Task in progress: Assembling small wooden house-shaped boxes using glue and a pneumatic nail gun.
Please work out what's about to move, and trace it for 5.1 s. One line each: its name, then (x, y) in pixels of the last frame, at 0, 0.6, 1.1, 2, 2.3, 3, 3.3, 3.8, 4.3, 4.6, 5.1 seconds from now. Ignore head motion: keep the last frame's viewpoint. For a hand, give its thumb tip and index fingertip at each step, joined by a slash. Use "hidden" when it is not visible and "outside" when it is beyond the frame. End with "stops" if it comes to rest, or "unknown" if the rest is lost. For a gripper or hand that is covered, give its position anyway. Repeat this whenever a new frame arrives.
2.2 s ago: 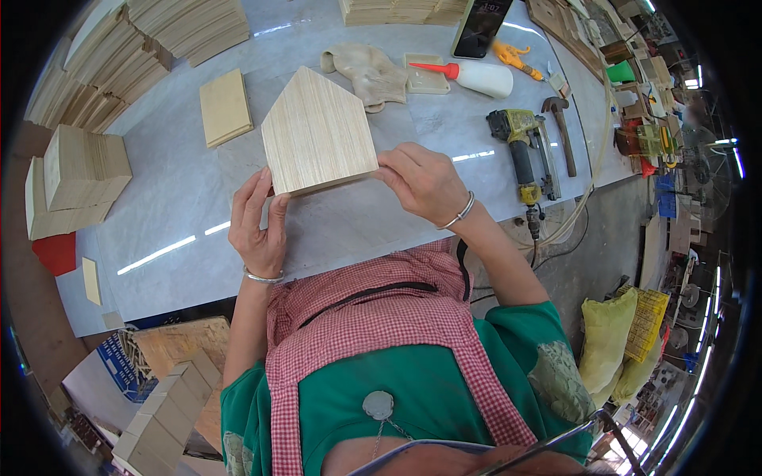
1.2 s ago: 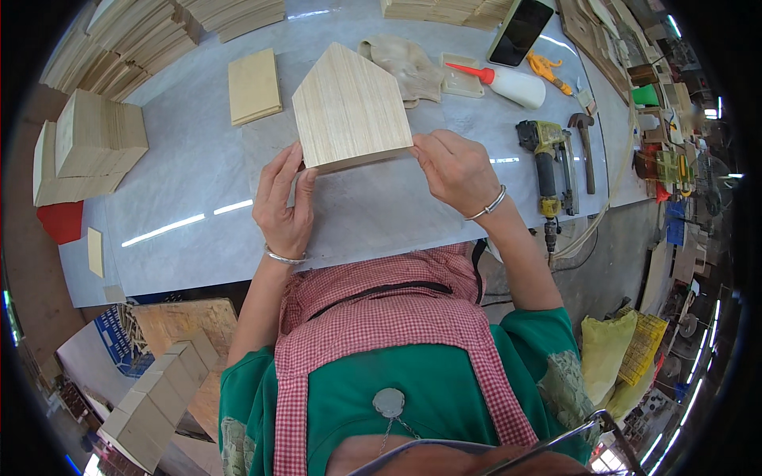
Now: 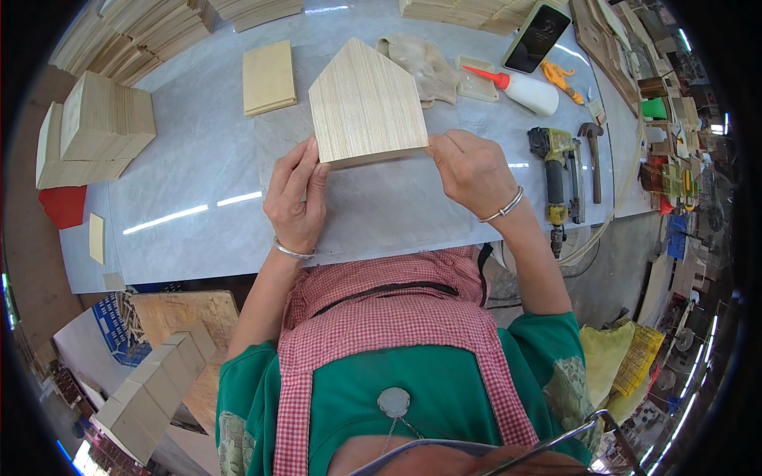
yellow pneumatic nail gun: (556, 169) (556, 169) (556, 169) (556, 169) (556, 169) (556, 165) (556, 160) (529, 158) (511, 164) (508, 164) (471, 159)
right hand: (442, 155)/(445, 155) (435, 157)/(436, 149) (423, 150)/(429, 142) (426, 155)/(428, 147) (427, 156)/(428, 144) (547, 176)/(569, 157) (551, 186)/(573, 160) (522, 207)/(526, 199) (499, 219)/(507, 212) (497, 220)/(503, 210) (467, 223)/(478, 210)

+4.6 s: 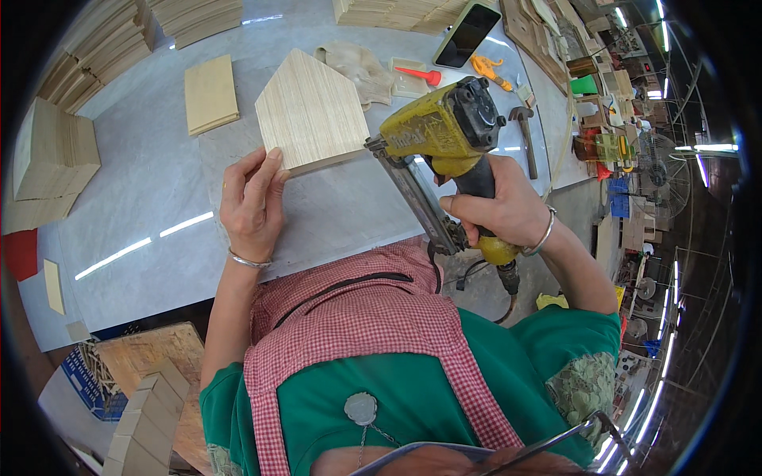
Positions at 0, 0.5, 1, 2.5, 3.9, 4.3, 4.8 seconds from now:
house-shaped wooden box: (311, 113) (307, 111) (305, 111) (306, 115) (291, 120) (291, 119) (284, 116)
yellow pneumatic nail gun: (450, 154) (416, 153) (407, 157) (429, 168) (413, 166) (409, 168) (369, 154)
left hand: (282, 169)/(277, 149) (284, 170)/(280, 149) (288, 172)/(280, 149) (269, 141)/(273, 127) (276, 164)/(275, 164) stops
right hand: (446, 205)/(449, 196) (420, 212)/(426, 199) (422, 212)/(422, 188) (430, 205)/(440, 202) (413, 225)/(426, 215) (411, 228)/(423, 217) (380, 219)/(395, 203)

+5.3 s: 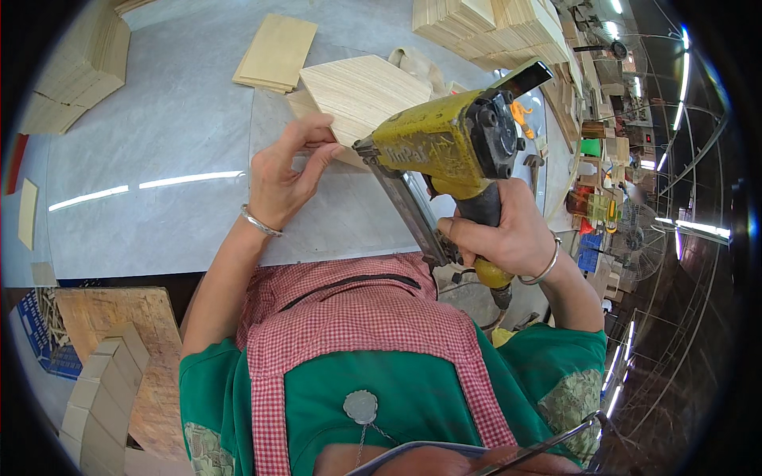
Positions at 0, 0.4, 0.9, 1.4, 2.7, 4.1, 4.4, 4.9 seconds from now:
house-shaped wooden box: (361, 100) (361, 99) (360, 100) (362, 104) (406, 149) (367, 102) stops
yellow pneumatic nail gun: (450, 167) (449, 163) (448, 164) (475, 162) (509, 202) (498, 188) (498, 188) (484, 177)
left hand: (332, 145)/(333, 122) (314, 143)/(337, 124) (309, 144)/(338, 126) (306, 124)/(315, 98) (433, 121)/(436, 85) (341, 147)/(349, 131) (342, 147)/(350, 131) (348, 149)/(354, 132)
right hand: (445, 227)/(451, 216) (445, 224)/(452, 217) (448, 227)/(455, 211) (469, 223)/(476, 218) (497, 228)/(497, 222) (369, 155)/(380, 137) (375, 144)/(373, 144) (471, 194)/(501, 178)

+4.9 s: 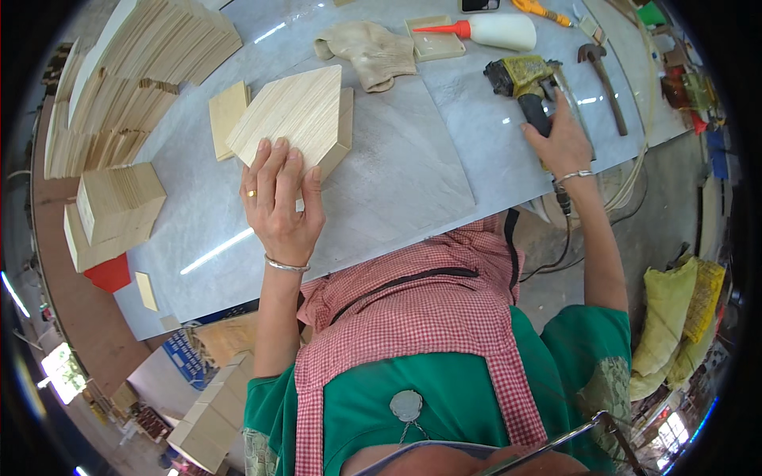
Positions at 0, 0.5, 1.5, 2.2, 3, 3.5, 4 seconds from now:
yellow pneumatic nail gun: (533, 101) (517, 119) (356, 144) (285, 192) (264, 200) (476, 112) (559, 83)
right hand: (528, 129)/(558, 93) (505, 151)/(523, 154) (374, 174)/(402, 156) (331, 228)/(358, 199) (337, 216)/(377, 174) (498, 142)/(512, 130) (552, 99)/(575, 82)

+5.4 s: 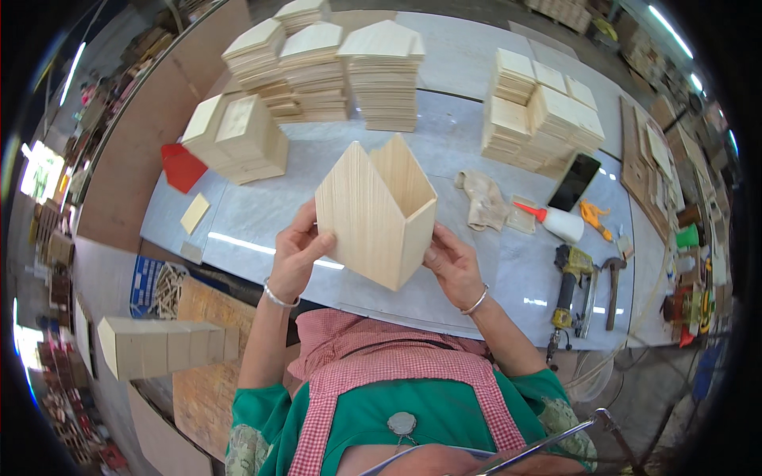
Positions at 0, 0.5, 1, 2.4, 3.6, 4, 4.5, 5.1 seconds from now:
house-shaped wooden box: (375, 214) (169, 264) (94, 338) stops
grooved rectangular wooden board: (382, 175) (382, 175) (382, 175) (382, 175) (381, 173) (394, 178) (387, 210) (374, 217)
square plywood panel: (510, 115) (510, 115) (510, 115) (510, 115) (510, 115) (518, 120) (517, 124) (512, 180)
left hand: (333, 239)/(324, 193) (144, 289)/(153, 273) (79, 349)/(95, 350) (57, 302)/(52, 292) (388, 187)/(367, 151) (402, 195)/(377, 150) (382, 216)/(388, 186) (353, 215)/(396, 194)
right hand: (424, 255)/(422, 222) (353, 261)/(335, 249) (387, 268)/(378, 265) (417, 271)/(409, 270) (513, 229)/(507, 233) (502, 132)/(523, 121) (493, 138)/(520, 133) (534, 190)/(536, 188)

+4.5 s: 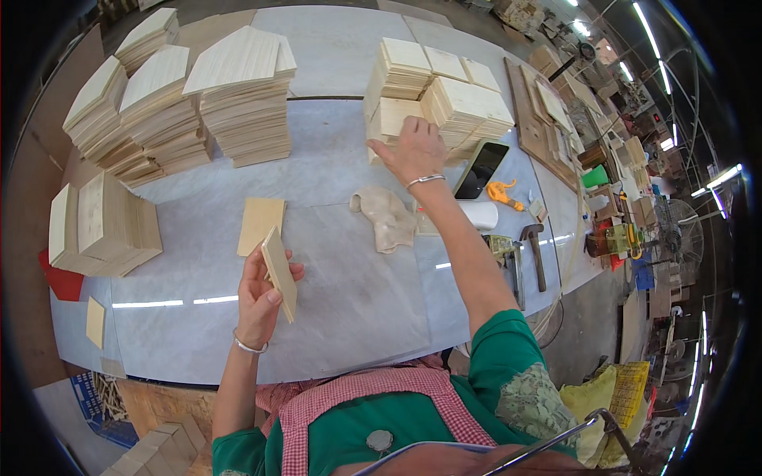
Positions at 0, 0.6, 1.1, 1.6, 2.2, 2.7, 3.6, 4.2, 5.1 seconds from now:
grooved rectangular wooden board: (280, 273) (268, 289) (331, 279) (354, 272) (355, 275) (357, 278) stops
square plywood panel: (400, 118) (408, 187) (405, 270) (347, 233) (339, 241) stops
left hand: (280, 291)/(271, 241) (248, 303)/(282, 249) (332, 288)/(329, 275) (348, 280)/(345, 267) (347, 282)/(342, 264) (341, 277)/(335, 257) (331, 275)/(328, 256) stops
right hand: (374, 142)/(405, 128) (437, 196)/(438, 191) (420, 280)/(421, 279) (378, 236)/(370, 232) (365, 242)/(364, 247) (366, 247)/(362, 249) (374, 267)/(372, 252) (377, 273)/(379, 261) (374, 270)/(380, 263)

